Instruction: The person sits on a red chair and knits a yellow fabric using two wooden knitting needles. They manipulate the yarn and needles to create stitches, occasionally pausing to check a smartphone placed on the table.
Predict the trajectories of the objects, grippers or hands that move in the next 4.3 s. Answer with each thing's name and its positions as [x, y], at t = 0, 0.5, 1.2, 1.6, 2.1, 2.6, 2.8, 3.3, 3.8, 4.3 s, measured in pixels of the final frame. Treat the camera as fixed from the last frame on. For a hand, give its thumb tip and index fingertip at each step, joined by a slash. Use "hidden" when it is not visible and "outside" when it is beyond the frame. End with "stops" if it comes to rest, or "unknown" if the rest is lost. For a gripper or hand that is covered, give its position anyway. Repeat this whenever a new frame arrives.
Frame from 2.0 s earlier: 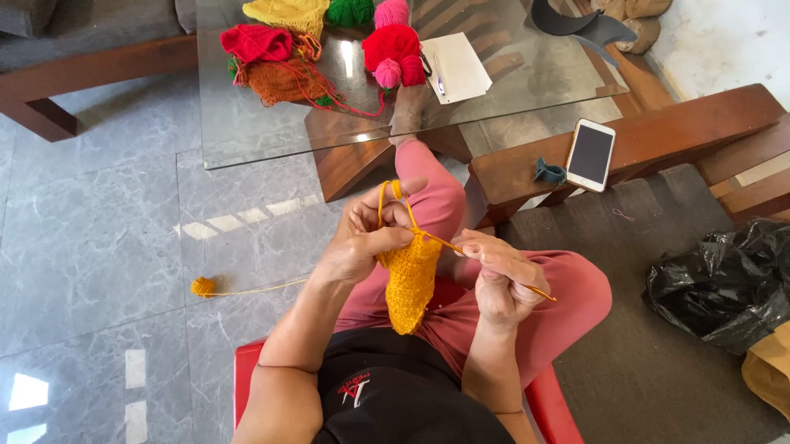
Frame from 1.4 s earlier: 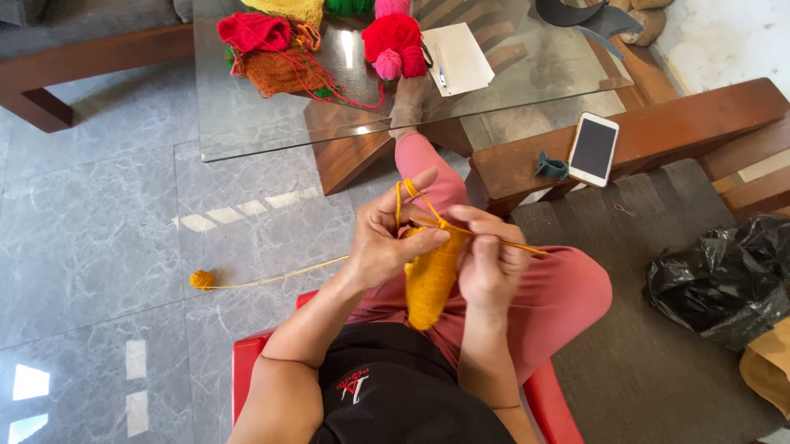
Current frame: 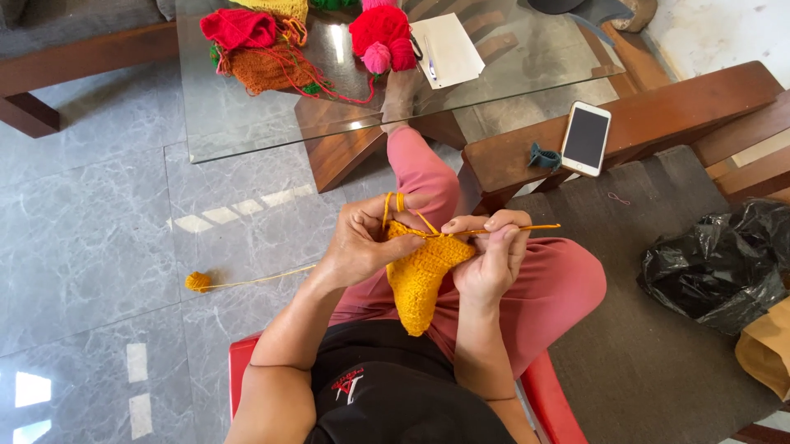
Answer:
orange crochet hook: [496, 231] [493, 242] [477, 253] [504, 251] [476, 247] [469, 242] [486, 253] [498, 254] [474, 245] [463, 247]
left hand: [422, 245]/[422, 201] [420, 239]/[420, 205] [431, 230]/[422, 190] [424, 228]/[416, 209] [441, 230]/[400, 153] [441, 245]/[402, 145] [433, 243]/[397, 153] [423, 236]/[403, 158] [441, 236]/[408, 163] [418, 221]/[393, 163]
right hand: [521, 230]/[498, 228] [499, 229]/[488, 242] [477, 259]/[465, 241] [510, 243]/[496, 254] [477, 239]/[463, 230] [475, 250]/[456, 235] [487, 257]/[465, 240] [505, 241]/[491, 249] [462, 232]/[454, 226] [466, 258]/[456, 238]

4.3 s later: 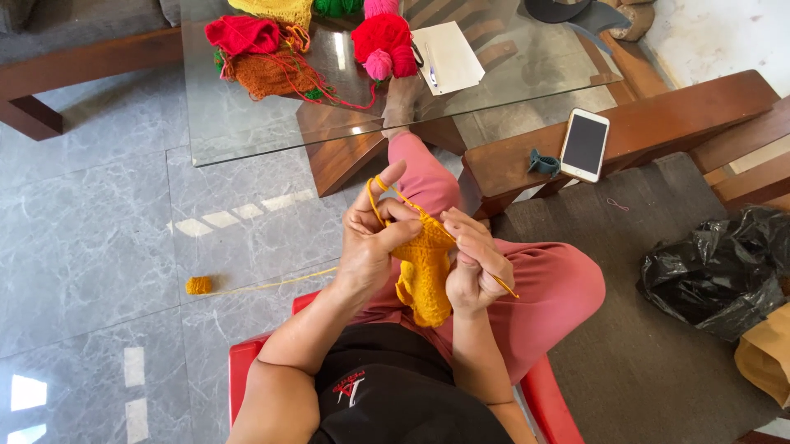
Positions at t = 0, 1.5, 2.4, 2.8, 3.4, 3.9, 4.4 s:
yellow crocheted fabric: [426, 271] [417, 289] [445, 274] [439, 273] [430, 276] [433, 276] [426, 278]
orange crochet hook: [464, 249] [493, 255] [497, 253] [489, 246] [505, 246] [502, 258] [473, 262]
left hand: [419, 224]/[395, 166] [407, 252]/[428, 200] [453, 252]/[446, 208] [439, 252]/[433, 191] [427, 244]/[424, 203] [430, 243]/[430, 210] [427, 242]/[421, 196]
right hand: [467, 260]/[457, 240] [517, 259]/[494, 252] [497, 251]/[477, 239] [496, 246]/[483, 234] [526, 249]/[507, 244] [509, 249]/[491, 250] [468, 267]/[461, 245]

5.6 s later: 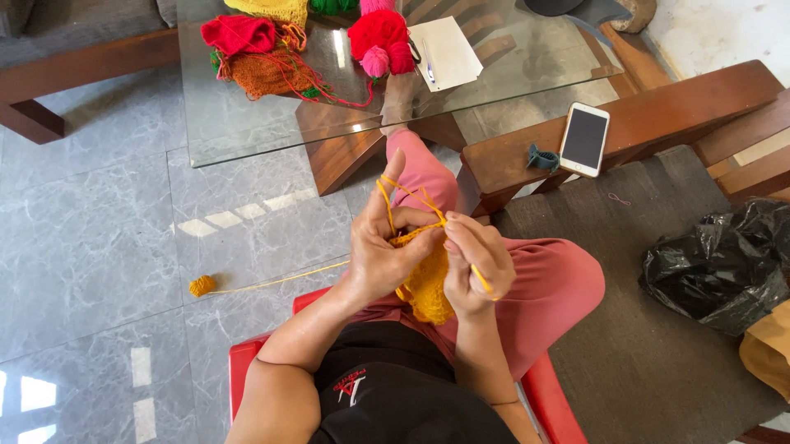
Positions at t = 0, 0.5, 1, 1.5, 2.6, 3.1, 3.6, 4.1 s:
orange crochet hook: [459, 244] [489, 256] [500, 249] [455, 245] [485, 269] [493, 257] [488, 267] [466, 251]
left hand: [443, 231]/[401, 158] [431, 236]/[388, 149] [429, 236]/[401, 159] [440, 239]/[402, 160] [421, 250]/[412, 173] [409, 250]/[419, 190] [405, 255]/[429, 201] [415, 232]/[402, 170]
right hand: [445, 238]/[447, 226] [497, 256]/[475, 243] [519, 254]/[491, 249] [446, 250]/[446, 234] [484, 274]/[471, 260] [512, 261]/[488, 257] [505, 274]/[481, 265] [457, 253]/[445, 242]

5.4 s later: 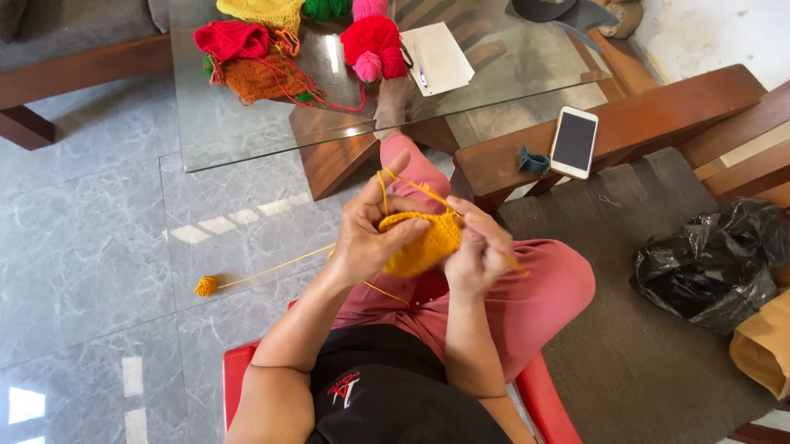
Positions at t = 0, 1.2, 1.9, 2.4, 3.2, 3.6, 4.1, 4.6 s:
yellow crocheted fabric: [423, 243] [413, 253] [415, 231] [417, 236] [425, 246] [422, 252] [424, 265] [422, 260]
orange crochet hook: [476, 232] [490, 235] [454, 248] [477, 250] [492, 264] [481, 263] [474, 241] [463, 247]
left hand: [427, 224]/[407, 155] [412, 224]/[399, 174] [424, 217]/[394, 166] [407, 212]/[392, 172] [425, 222]/[414, 170] [413, 218]/[408, 180] [439, 244]/[418, 175] [448, 243]/[421, 172]
right hand: [475, 230]/[466, 215] [493, 229]/[474, 229] [442, 247]/[447, 230] [477, 251]/[464, 238] [493, 269]/[479, 252] [479, 276]/[472, 253] [477, 247]/[459, 230] [451, 253]/[455, 228]

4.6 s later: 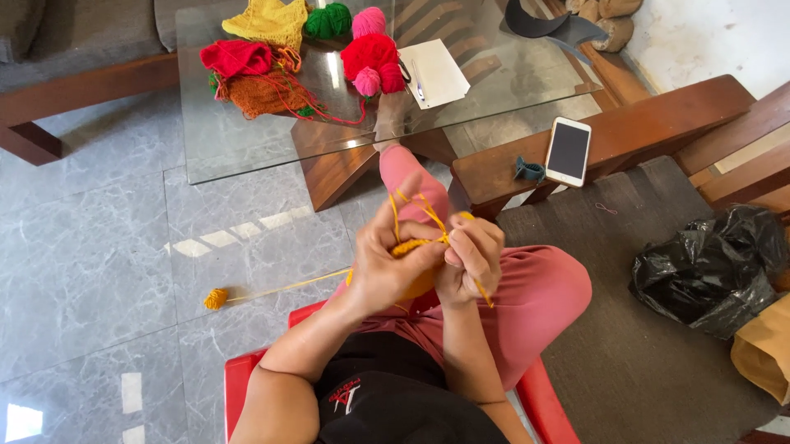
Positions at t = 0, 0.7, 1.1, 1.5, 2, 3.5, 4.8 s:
yellow crocheted fabric: [420, 266] [404, 274] [411, 272] [412, 268] [418, 269] [392, 280] [388, 283]
orange crochet hook: [459, 253] [489, 259] [487, 244] [484, 238] [460, 249] [491, 265] [479, 273]
left hand: [445, 249]/[417, 181] [421, 239]/[415, 195] [419, 240]/[415, 203] [420, 282]/[382, 159] [440, 245]/[384, 164] [418, 254]/[415, 190] [398, 249]/[405, 192]
right hand: [448, 258]/[451, 234] [496, 259]/[476, 251] [496, 246]/[475, 240] [498, 239]/[477, 237] [451, 257]/[449, 239] [500, 269]/[477, 255] [484, 279]/[465, 266]

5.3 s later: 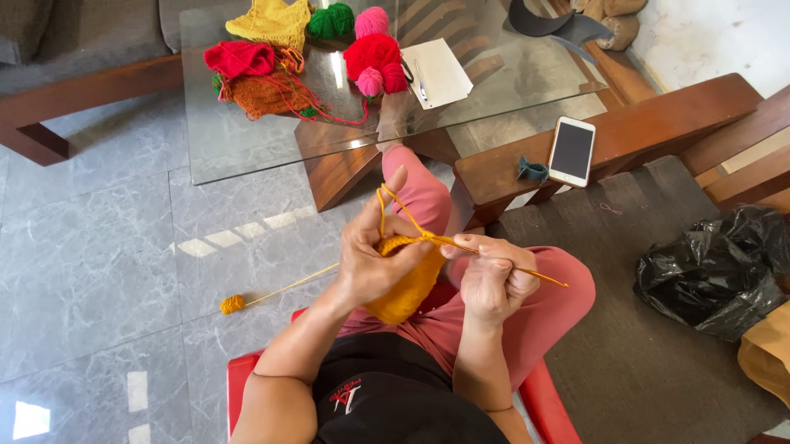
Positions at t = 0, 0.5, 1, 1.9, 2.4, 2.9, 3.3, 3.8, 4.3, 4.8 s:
orange crochet hook: [495, 260] [498, 260] [503, 259] [490, 253] [500, 235] [501, 241] [502, 249] [506, 241] [495, 259] [459, 261]
left hand: [426, 246]/[400, 174] [429, 249]/[395, 174] [417, 251]/[405, 179] [431, 246]/[424, 192] [424, 242]/[416, 190] [423, 243]/[414, 190] [420, 244]/[413, 193] [427, 251]/[419, 193] [420, 240]/[409, 188] [410, 230]/[398, 186]
right hand: [508, 265]/[483, 256] [504, 265]/[484, 253] [520, 261]/[495, 255] [503, 244]/[486, 243] [524, 234]/[502, 232] [521, 239]/[502, 236] [514, 247]/[492, 246] [527, 238]/[505, 237] [482, 238]/[473, 241] [444, 256]/[439, 241]

